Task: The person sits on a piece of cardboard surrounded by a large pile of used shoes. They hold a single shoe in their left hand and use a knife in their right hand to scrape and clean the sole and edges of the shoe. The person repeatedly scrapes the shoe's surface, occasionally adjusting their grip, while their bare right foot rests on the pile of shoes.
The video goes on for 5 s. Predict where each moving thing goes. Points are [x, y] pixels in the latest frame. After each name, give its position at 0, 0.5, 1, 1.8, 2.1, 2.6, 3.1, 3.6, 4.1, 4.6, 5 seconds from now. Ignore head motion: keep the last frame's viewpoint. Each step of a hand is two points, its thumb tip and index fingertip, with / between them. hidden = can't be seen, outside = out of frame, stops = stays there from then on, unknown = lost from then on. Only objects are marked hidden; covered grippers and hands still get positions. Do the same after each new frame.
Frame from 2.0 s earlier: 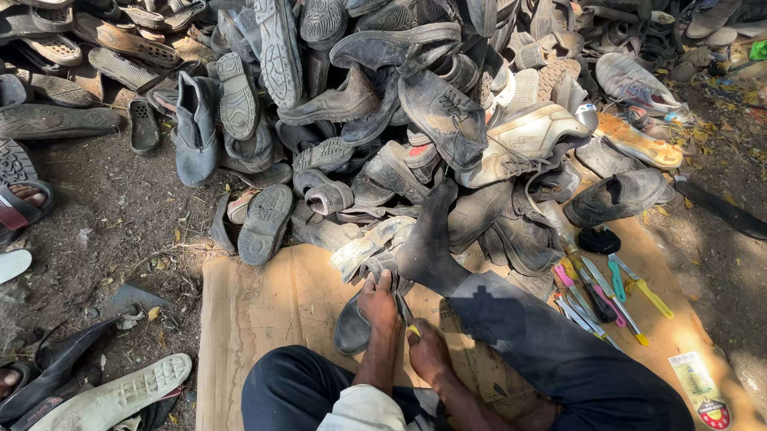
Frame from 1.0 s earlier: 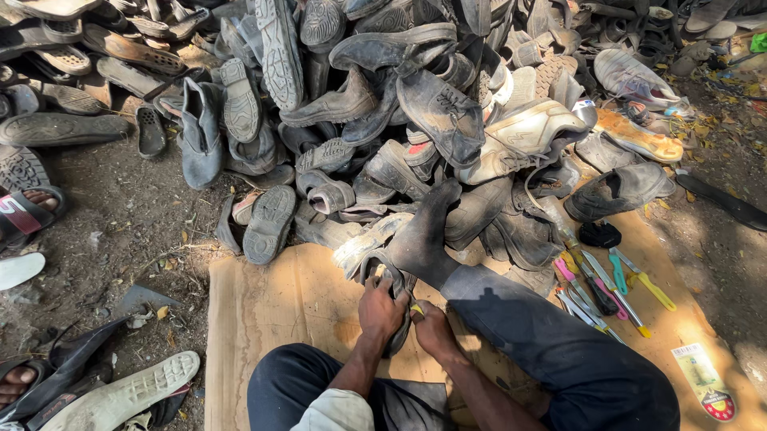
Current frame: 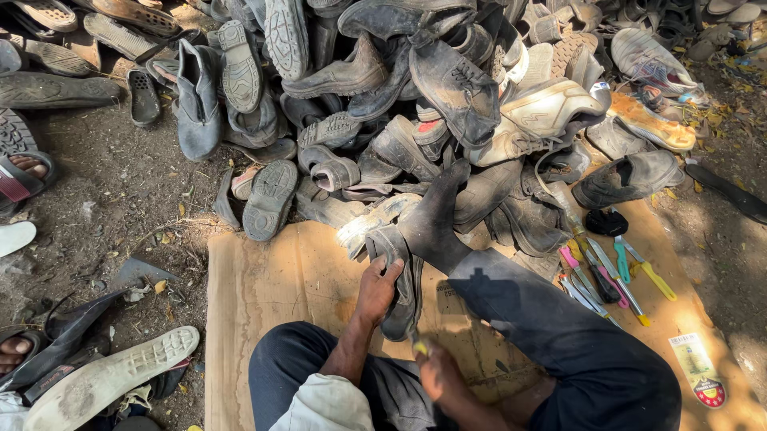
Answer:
yellow-handled knife: [418, 344] [410, 362] [437, 314] hidden hidden hidden hidden [441, 336] [469, 356] [476, 380] [428, 332]
dark worn leather shoe: [398, 283] [405, 283] [376, 289] [372, 284] [369, 284] [367, 290] [354, 294] [352, 286] [336, 289] [304, 284] [399, 281]
left hand: [400, 262]/[404, 255] [386, 257]/[392, 256] [370, 285]/[348, 271] [382, 281]/[360, 282] [373, 281]/[352, 284] [371, 293]/[348, 289] [354, 283]/[333, 293] [352, 278]/[332, 288] [334, 279]/[322, 290] [292, 265]/[284, 271] [408, 290]/[370, 260]
right hand: [410, 258]/[417, 248] [443, 186]/[447, 150] [444, 337]/[443, 323] [410, 289]/[404, 273] [423, 336]/[413, 323] [429, 341]/[415, 322] [424, 320]/[417, 308] [458, 355]/[450, 337] [481, 370]/[468, 355] [498, 384]/[475, 368] [430, 333]/[426, 323]

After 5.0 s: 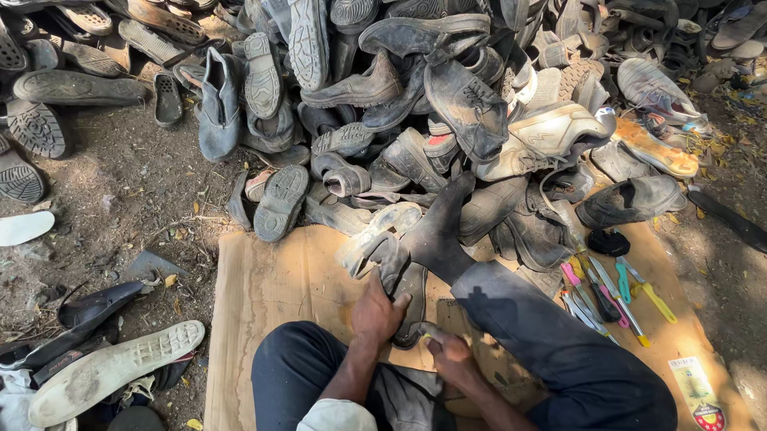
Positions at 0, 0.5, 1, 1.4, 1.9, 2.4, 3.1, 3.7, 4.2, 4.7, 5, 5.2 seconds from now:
yellow-handled knife: [427, 339] [436, 321] [446, 303] [440, 308] [448, 291] [442, 290] [441, 294] [424, 304] [411, 291] [405, 293] [404, 303] [396, 297]
dusty beige strapped sandal: [379, 237] [379, 237] [379, 237] [379, 237] [379, 237] [379, 237] [383, 274] stops
left hand: [409, 296]/[373, 266] [412, 307]/[389, 285] [136, 323]/[116, 318] [396, 311]/[376, 302] [380, 303]/[372, 299] [341, 203]/[314, 194] [358, 293]/[353, 294] [368, 276]/[368, 274] [394, 303]/[386, 292] [388, 297]/[382, 285] stops
right hand: [429, 340]/[425, 330] [420, 342]/[417, 325] [453, 322]/[453, 305] [445, 326]/[447, 310] [455, 316]/[454, 300] [448, 315]/[450, 298] [447, 319]/[442, 311] [433, 320]/[434, 304] [424, 309]/[421, 292] [415, 310]/[412, 292] [410, 309]/[410, 297] [404, 307]/[399, 296]

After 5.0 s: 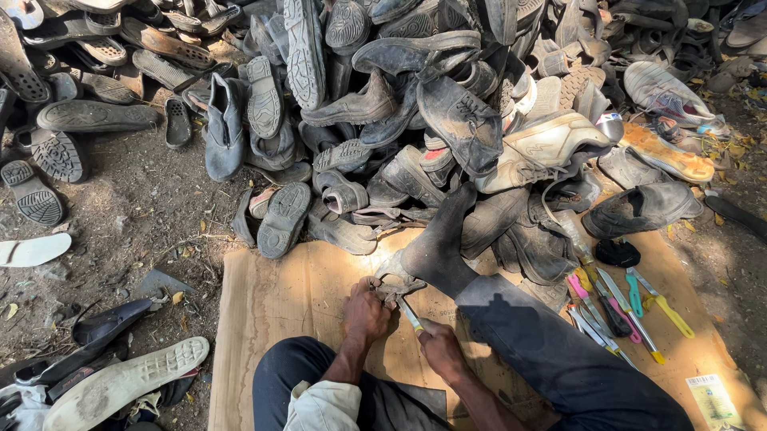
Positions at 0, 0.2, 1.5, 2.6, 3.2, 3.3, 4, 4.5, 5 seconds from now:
yellow-handled knife: [411, 317] [403, 312] [420, 357] [421, 384] [439, 363] [444, 365] [433, 323] [421, 315] [426, 324]
dusty beige strapped sandal: [393, 285] [393, 285] [403, 291] [414, 298] [423, 298] [415, 301] [374, 315] [372, 315] [379, 316]
left hand: [390, 308]/[386, 298] [392, 306]/[385, 300] [424, 303]/[420, 310] [419, 285]/[424, 280] [430, 344]/[436, 333] [434, 344]/[439, 336] [422, 298]/[417, 291] [416, 290]/[407, 286] [418, 287]/[406, 287]
right hand: [417, 324]/[417, 311] [410, 321]/[407, 310] [417, 363]/[417, 346] [415, 369]/[418, 354] [436, 370]/[433, 372] [440, 378]/[439, 380] [434, 338]/[436, 331] [423, 324]/[423, 319] [426, 327]/[429, 315]

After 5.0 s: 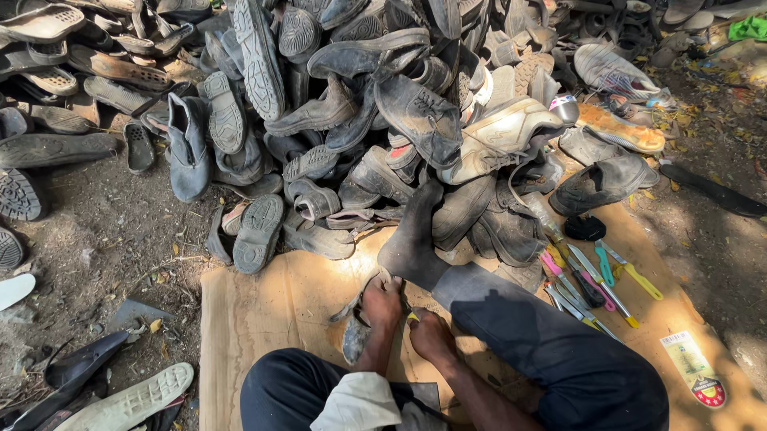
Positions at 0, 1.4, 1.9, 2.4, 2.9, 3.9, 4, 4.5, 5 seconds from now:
yellow-handled knife: [411, 315] [402, 334] [407, 344] [412, 318] [419, 347] [428, 384] [448, 369] [364, 267] hidden
dusty beige strapped sandal: [363, 314] [385, 283] [390, 290] [397, 283] [399, 283] [378, 294] [374, 297] [351, 303] [359, 305]
flat tan sandal sole: hidden hidden hidden hidden hidden [412, 297] [412, 292] [411, 302] [409, 312]
left hand: [399, 280]/[388, 282] [392, 294]/[381, 282] [391, 325]/[382, 317] [400, 319]/[389, 310] [414, 315]/[384, 290] [409, 305]/[410, 302] [411, 313]/[408, 306] [384, 336]/[382, 327] [387, 328]/[377, 331]
right hand: [411, 319]/[413, 306] [400, 339]/[400, 329] [408, 357]/[410, 349] [411, 322]/[412, 312] [415, 349]/[418, 343] [428, 405]/[436, 393] [448, 399]/[452, 392] [397, 301]/[405, 294] [418, 311]/[413, 300]

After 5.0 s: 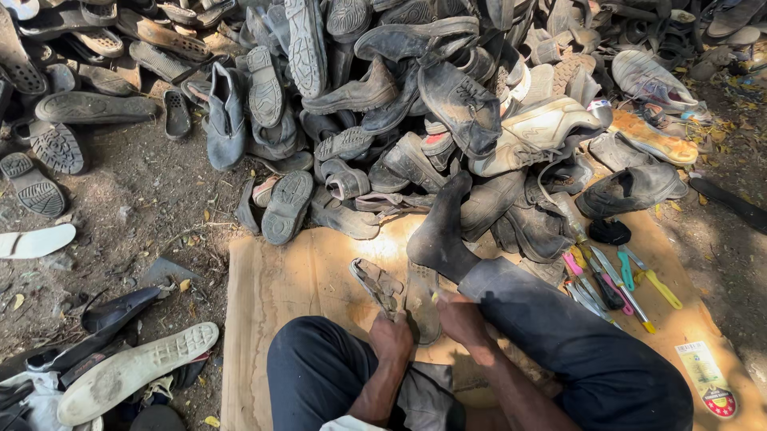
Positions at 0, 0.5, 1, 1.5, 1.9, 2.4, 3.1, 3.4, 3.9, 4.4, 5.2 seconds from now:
yellow-handled knife: hidden hidden hidden [471, 342] [475, 328] [469, 322] [461, 326] [455, 316] [467, 326] [462, 323] [426, 297]
dusty beige strapped sandal: [378, 286] [383, 291] [364, 331] [310, 337] hidden hidden hidden hidden hidden hidden hidden
flat tan sandal sole: [423, 302] [423, 302] [423, 302] [423, 302] [423, 302] [299, 221] hidden hidden hidden hidden hidden
grey lace-up shoe with treaded sole: [286, 207] [286, 207] [286, 207] [286, 207] [286, 207] [291, 208] [297, 209] [362, 257] [391, 269] [408, 271] [397, 268]
left hand: [402, 311]/[392, 314] [401, 316]/[394, 321] [405, 343]/[400, 346] [358, 349]/[358, 343] [386, 303]/[371, 299] [269, 238]/[283, 240] [301, 225]/[290, 234] [337, 252]/[332, 262] [391, 304]/[386, 299] [401, 290]/[401, 288] [395, 293]/[393, 284]
right hand: [435, 298]/[431, 287] [432, 321]/[422, 312] [441, 338]/[431, 339] [495, 360]/[485, 338] [489, 346]/[484, 323] [489, 338]/[484, 317] [472, 318]/[468, 308] [472, 334]/[467, 326] [485, 348]/[479, 327] [474, 341]/[470, 332] [438, 314]/[439, 312]

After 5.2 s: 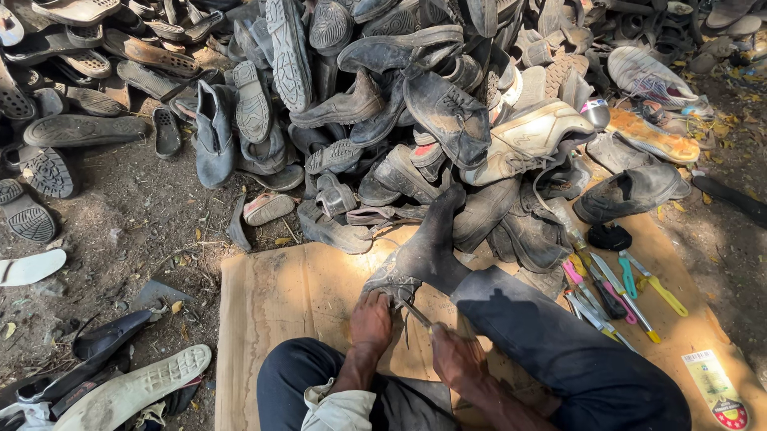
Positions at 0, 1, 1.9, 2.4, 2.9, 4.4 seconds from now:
yellow-handled knife: [419, 316] [404, 311] [416, 334] [422, 342] [416, 336] [437, 331]
grey lace-up shoe with treaded sole: [388, 287] [393, 288] [409, 287] [417, 288] [422, 290] [386, 321]
left hand: [388, 313]/[386, 303] [397, 313]/[391, 307] [410, 304]/[411, 305] [420, 307]/[422, 303] [423, 302]/[429, 304] [430, 285]/[424, 288]
right hand: [431, 333]/[433, 331] [415, 324]/[415, 323] [414, 343]/[417, 341] [421, 353]/[423, 350] [413, 339]/[409, 338] [441, 342]/[446, 342]

